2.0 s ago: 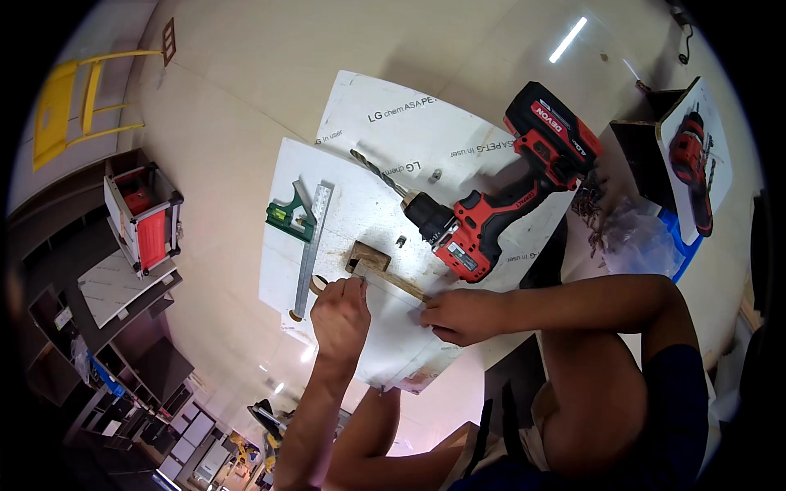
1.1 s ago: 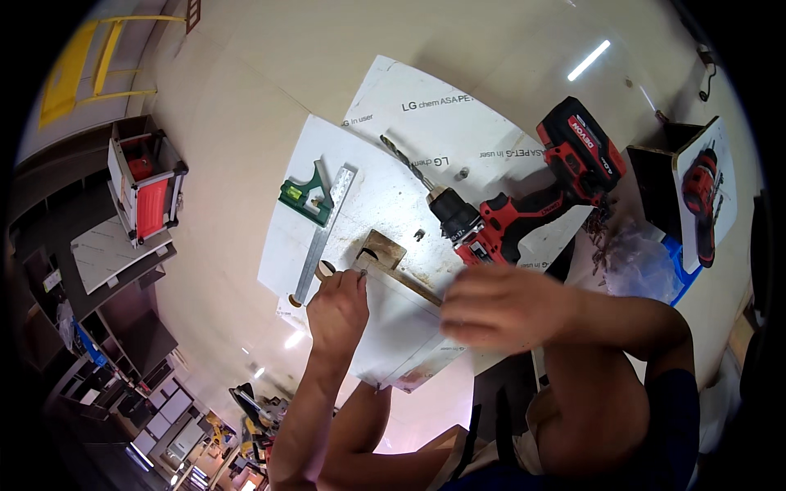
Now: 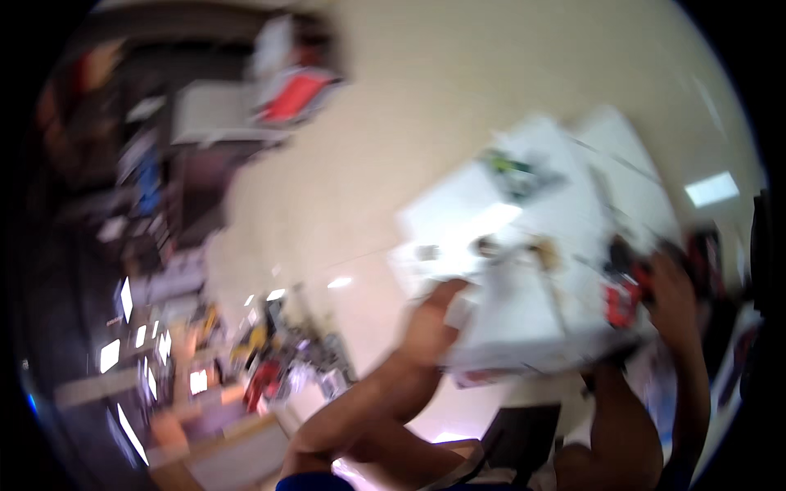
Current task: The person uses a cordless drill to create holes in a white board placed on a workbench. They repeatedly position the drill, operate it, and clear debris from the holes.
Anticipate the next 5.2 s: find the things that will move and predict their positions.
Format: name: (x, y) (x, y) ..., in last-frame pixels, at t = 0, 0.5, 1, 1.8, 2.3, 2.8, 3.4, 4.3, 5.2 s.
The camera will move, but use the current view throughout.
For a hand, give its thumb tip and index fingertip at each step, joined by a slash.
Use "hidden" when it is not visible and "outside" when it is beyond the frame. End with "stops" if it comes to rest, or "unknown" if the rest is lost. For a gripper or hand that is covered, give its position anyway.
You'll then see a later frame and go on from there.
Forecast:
red and black cordless drill: (645, 280) (691, 329) (473, 351) (460, 315) (497, 294) (489, 299) (496, 298) (487, 296) (488, 295)
left hand: (471, 308)/(475, 283) (595, 419)/(586, 352) (501, 383)/(512, 353) (455, 342)/(464, 325) (488, 330)/(511, 276) (486, 334)/(504, 284) (486, 333)/(503, 291) (476, 328)/(505, 285) (476, 329)/(501, 289)
right hand: (653, 300)/(649, 262) (685, 319)/(701, 261) (509, 457)/(498, 396) (537, 352)/(531, 343) stops

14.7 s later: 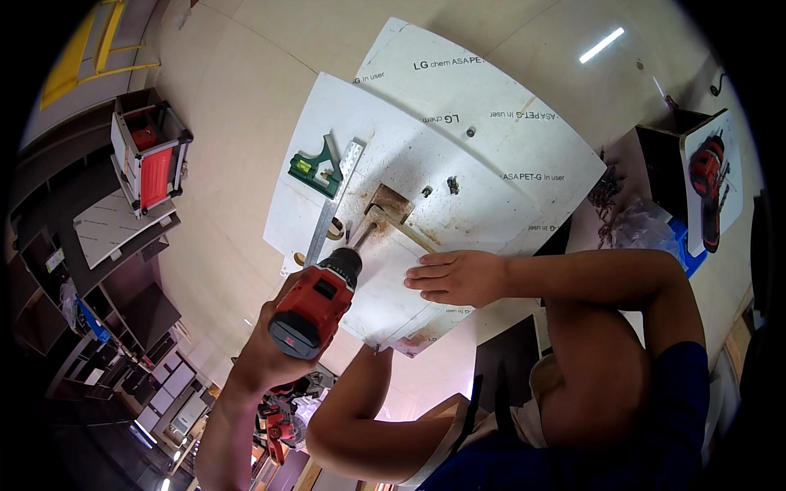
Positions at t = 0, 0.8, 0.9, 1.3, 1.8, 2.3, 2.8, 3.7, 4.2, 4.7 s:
red and black cordless drill: (316, 304) (323, 304) (327, 310) (306, 303) (314, 315) (327, 304) (319, 312) (392, 354) (518, 141) (558, 118)
thin dark metal bit: (348, 234) (348, 234) (348, 234) (348, 234) (348, 234) (348, 234) (348, 234) (348, 234) (348, 234) (346, 205)
left hand: (330, 335)/(322, 279) (339, 336)/(335, 302) (338, 343)/(337, 306) (336, 331)/(331, 302) (338, 349)/(332, 312) (344, 335)/(339, 296) (343, 332)/(336, 299) (434, 417)/(354, 332) (350, 346)/(328, 308) (362, 222)/(357, 216)
right hand: (443, 298)/(428, 292) (449, 296)/(430, 291) (451, 296)/(430, 291) (454, 294)/(431, 291) (452, 296)/(432, 290) (452, 295)/(431, 291) (450, 294)/(428, 291) (424, 396)/(384, 335) (519, 167)/(496, 105) (539, 130)/(536, 116)

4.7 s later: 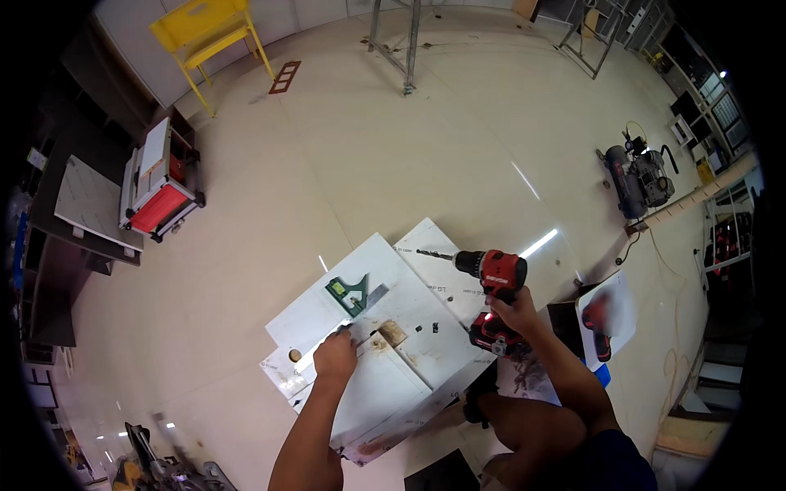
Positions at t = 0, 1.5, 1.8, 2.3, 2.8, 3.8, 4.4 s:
red and black cordless drill: (501, 292) (509, 301) (509, 304) (505, 313) stops
thin dark metal bit: (345, 328) (365, 336) (365, 337) (361, 351) stops
left hand: (352, 344)/(347, 340) (364, 350)/(361, 347) (364, 350)/(360, 351) (359, 357)/(349, 353) stops
right hand: (490, 299)/(489, 291) (488, 330)/(487, 311) (485, 332)/(484, 315) (478, 331)/(483, 311) stops

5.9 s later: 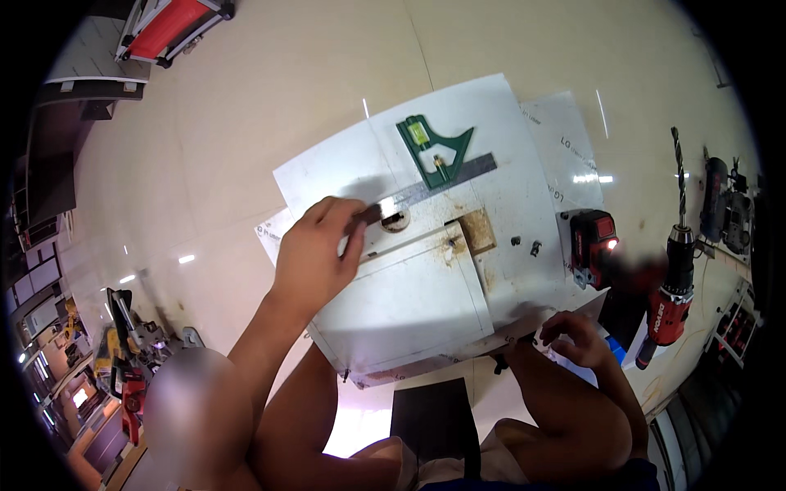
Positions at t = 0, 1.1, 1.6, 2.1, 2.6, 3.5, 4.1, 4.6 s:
small white board: (399, 304) (377, 303) (379, 303) (373, 320) (355, 349) (385, 351) stops
small metal fitting: (542, 339) hidden hidden hidden (432, 247) (454, 242) stops
left hand: (353, 230)/(355, 211) (303, 328)/(302, 320) (309, 343)/(310, 340) (290, 386)/(279, 360) (315, 443)/(275, 391) (362, 450)/(289, 385) (357, 445)/(288, 384) (364, 447)/(291, 387)
right hand: (551, 347)/(546, 328) (451, 315)/(449, 281) (440, 256)/(442, 243) (448, 247)/(450, 231) (444, 251)/(446, 245) (457, 251)/(467, 246) (472, 253)/(473, 249) (461, 250)/(473, 244)

